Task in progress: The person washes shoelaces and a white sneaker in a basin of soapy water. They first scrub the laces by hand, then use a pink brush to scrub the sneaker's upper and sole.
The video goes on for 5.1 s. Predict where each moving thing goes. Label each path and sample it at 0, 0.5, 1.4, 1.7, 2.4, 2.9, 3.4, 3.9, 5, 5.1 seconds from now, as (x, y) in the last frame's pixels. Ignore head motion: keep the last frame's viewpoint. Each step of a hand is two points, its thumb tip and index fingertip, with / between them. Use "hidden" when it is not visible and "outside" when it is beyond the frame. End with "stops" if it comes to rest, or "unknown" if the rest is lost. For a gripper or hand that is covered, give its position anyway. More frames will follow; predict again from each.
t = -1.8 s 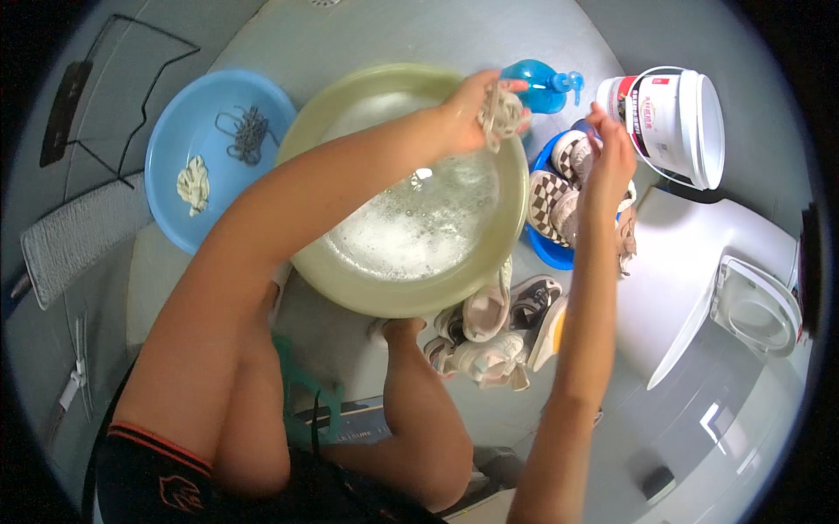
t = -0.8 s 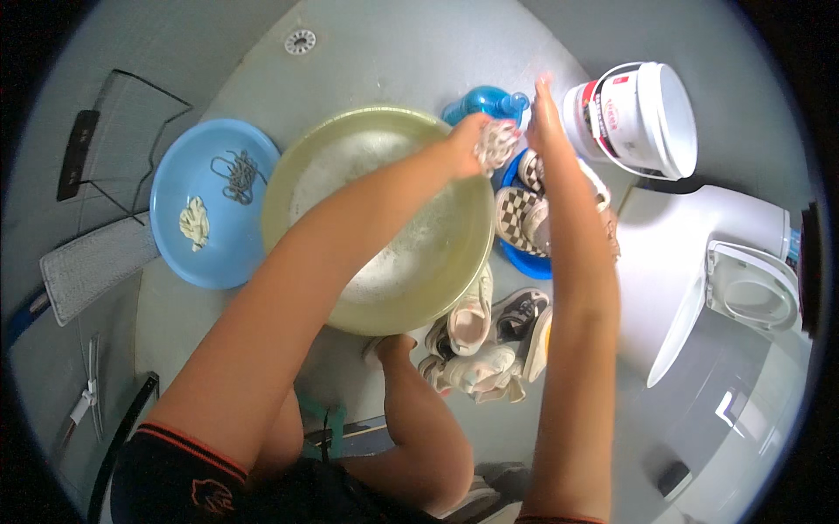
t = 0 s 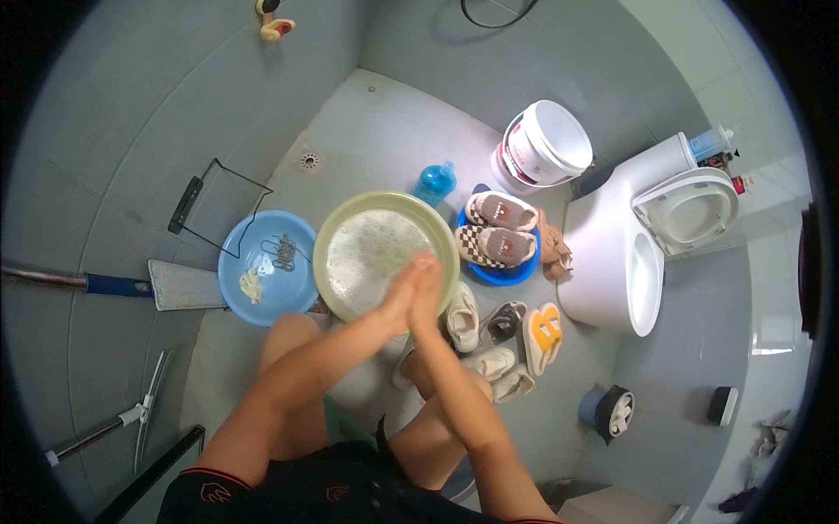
left hand: (423, 261)/(428, 259) (416, 242)/(418, 239) (391, 205)/(393, 205) (409, 226)/(417, 226) (420, 236)/(430, 235) (406, 222)/(414, 220) (400, 218)/(407, 218) (410, 225)/(423, 227) (400, 212)/(410, 213) (409, 220)/(419, 219)
right hand: (433, 263)/(439, 252) (428, 237)/(422, 233) (402, 235)/(412, 221) (418, 234)/(421, 221) (439, 220)/(440, 213) (414, 231)/(424, 217) (402, 236)/(411, 219) (417, 227)/(425, 217) (399, 238)/(408, 220) (414, 228)/(422, 214)

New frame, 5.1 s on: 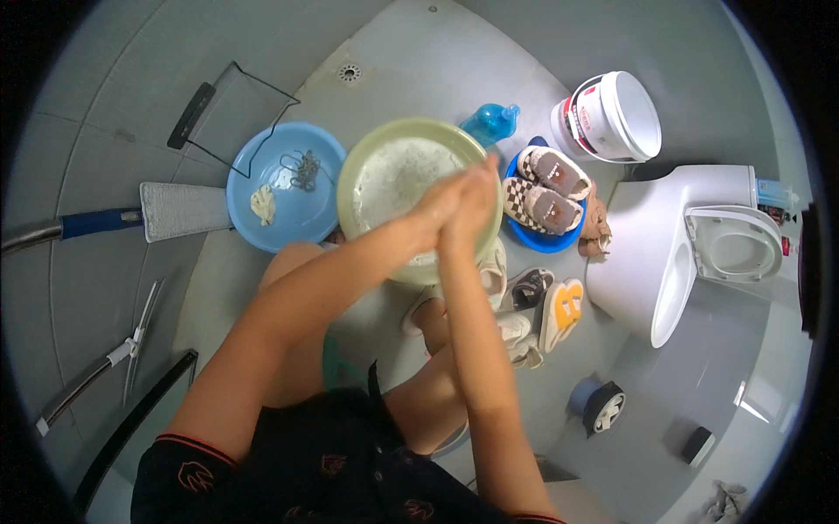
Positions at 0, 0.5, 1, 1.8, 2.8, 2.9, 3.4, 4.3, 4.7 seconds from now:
left hand: (473, 167)/(481, 166) (480, 186)/(490, 190) (473, 170)/(482, 178) (490, 189)/(499, 185) (474, 174)/(487, 172) (481, 186)/(493, 185) (479, 194)/(495, 193) stops
right hand: (478, 179)/(488, 162) (497, 173)/(503, 164) (482, 184)/(483, 173) (498, 184)/(498, 171) (469, 182)/(486, 164) (491, 177)/(502, 163) (508, 173)/(514, 162) (494, 182)/(498, 172) (495, 178)/(503, 167)

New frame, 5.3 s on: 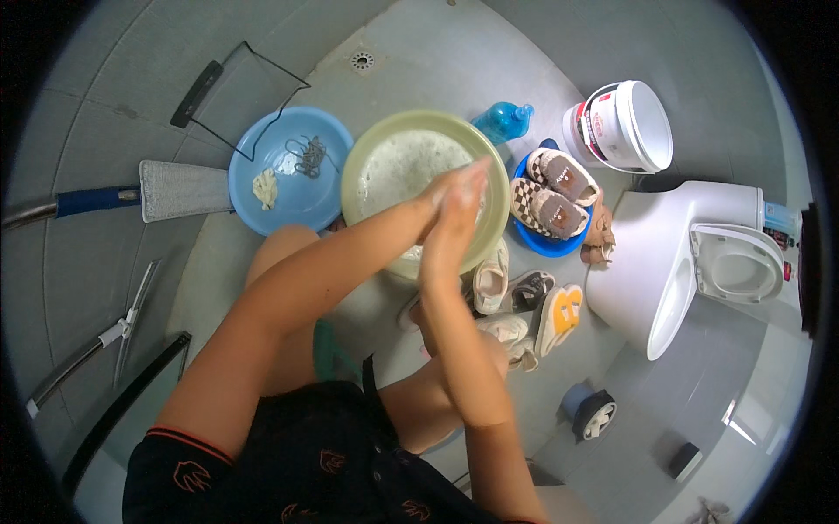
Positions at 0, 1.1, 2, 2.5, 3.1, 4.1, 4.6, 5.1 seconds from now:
bundle of off-white shoelaces: hidden hidden hidden (485, 223) hidden hidden (500, 180) (482, 174)
left hand: (480, 167)/(495, 170) (490, 176)/(508, 170) (496, 183)/(508, 186) (501, 195)/(510, 198) (494, 171)/(505, 181) (485, 165)/(493, 176) (502, 145)/(527, 150) (492, 125)/(500, 162)
right hand: (469, 187)/(487, 169) (503, 177)/(511, 156) (507, 180)/(517, 164) (530, 181)/(534, 171) (493, 186)/(497, 173) (492, 182)/(499, 168) (562, 193)/(543, 175) (556, 194)/(540, 180)

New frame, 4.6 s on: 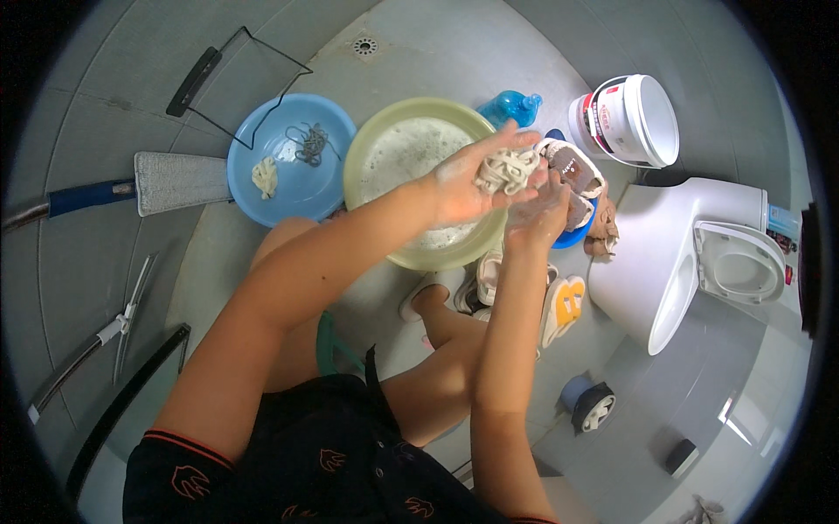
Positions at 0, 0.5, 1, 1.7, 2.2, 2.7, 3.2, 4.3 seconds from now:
bundle of off-white shoelaces: (507, 170) (488, 165) (496, 180) (494, 161) (500, 173) (508, 154) (494, 144) (484, 125)
left hand: (510, 135)/(535, 140) (500, 114)/(507, 152) (510, 132)/(509, 158) (494, 129)/(503, 145) (492, 131)/(510, 151) (502, 126)/(520, 127) (481, 106)/(508, 109) (487, 119)/(501, 120)
right hand: (568, 184)/(549, 165) (562, 185)/(546, 170) (550, 180)/(535, 167) (491, 160)/(505, 138) (533, 158)/(513, 146) (534, 156)/(535, 137) (530, 155)/(538, 136) (498, 152)/(509, 126)

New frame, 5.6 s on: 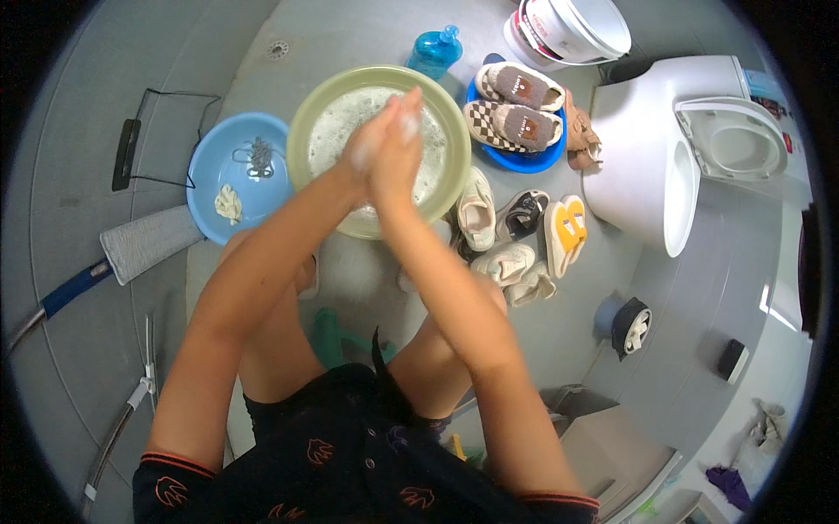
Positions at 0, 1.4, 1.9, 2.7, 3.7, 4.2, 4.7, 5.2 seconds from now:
bundle of off-white shoelaces: hidden (408, 168) (406, 149) (404, 116) (429, 116) (436, 126) (423, 147) (421, 148)
left hand: (394, 99)/(418, 96) (418, 119)/(442, 110) (395, 102)/(422, 98) (336, 84)/(365, 92) (327, 79)/(364, 79) (317, 75)/(352, 76) (328, 83)/(341, 83) (350, 101)/(363, 99)
right hand: (403, 117)/(420, 101) (439, 105)/(453, 94) (397, 111)/(412, 94) (410, 87)/(410, 74) (449, 74)/(438, 101) (444, 98)/(437, 116) (412, 155)/(413, 151) (389, 153)/(389, 152)

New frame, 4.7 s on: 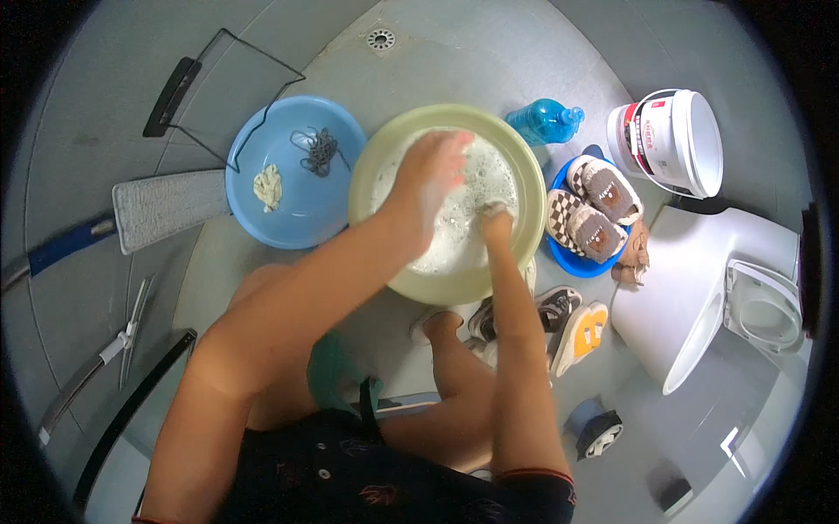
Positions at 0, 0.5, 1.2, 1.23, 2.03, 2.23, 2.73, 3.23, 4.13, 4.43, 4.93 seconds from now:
bundle of off-white shoelaces: (493, 210) (489, 210) (483, 211) (477, 212) (586, 201) (626, 217) (602, 246) (542, 254) (430, 149) (340, 188) (336, 190)
left hand: (458, 137)/(467, 138) (468, 165)/(480, 167) (463, 146)/(474, 154) (466, 147)/(477, 155) (485, 148)/(496, 158) (505, 160)/(517, 175) (449, 197)/(438, 185) (445, 211)/(460, 202) (460, 238)/(461, 224) (454, 238)/(452, 225) (450, 221)/(448, 212)
right hand: (479, 214)/(482, 209) (457, 201)/(457, 199) (462, 215)/(467, 210) (459, 216)/(464, 211) (599, 231)/(578, 204) (654, 281)/(623, 246) (619, 276)/(597, 259) (551, 253)/(539, 244) (377, 161)/(360, 139) (328, 177)/(316, 167) (503, 225)/(497, 211)

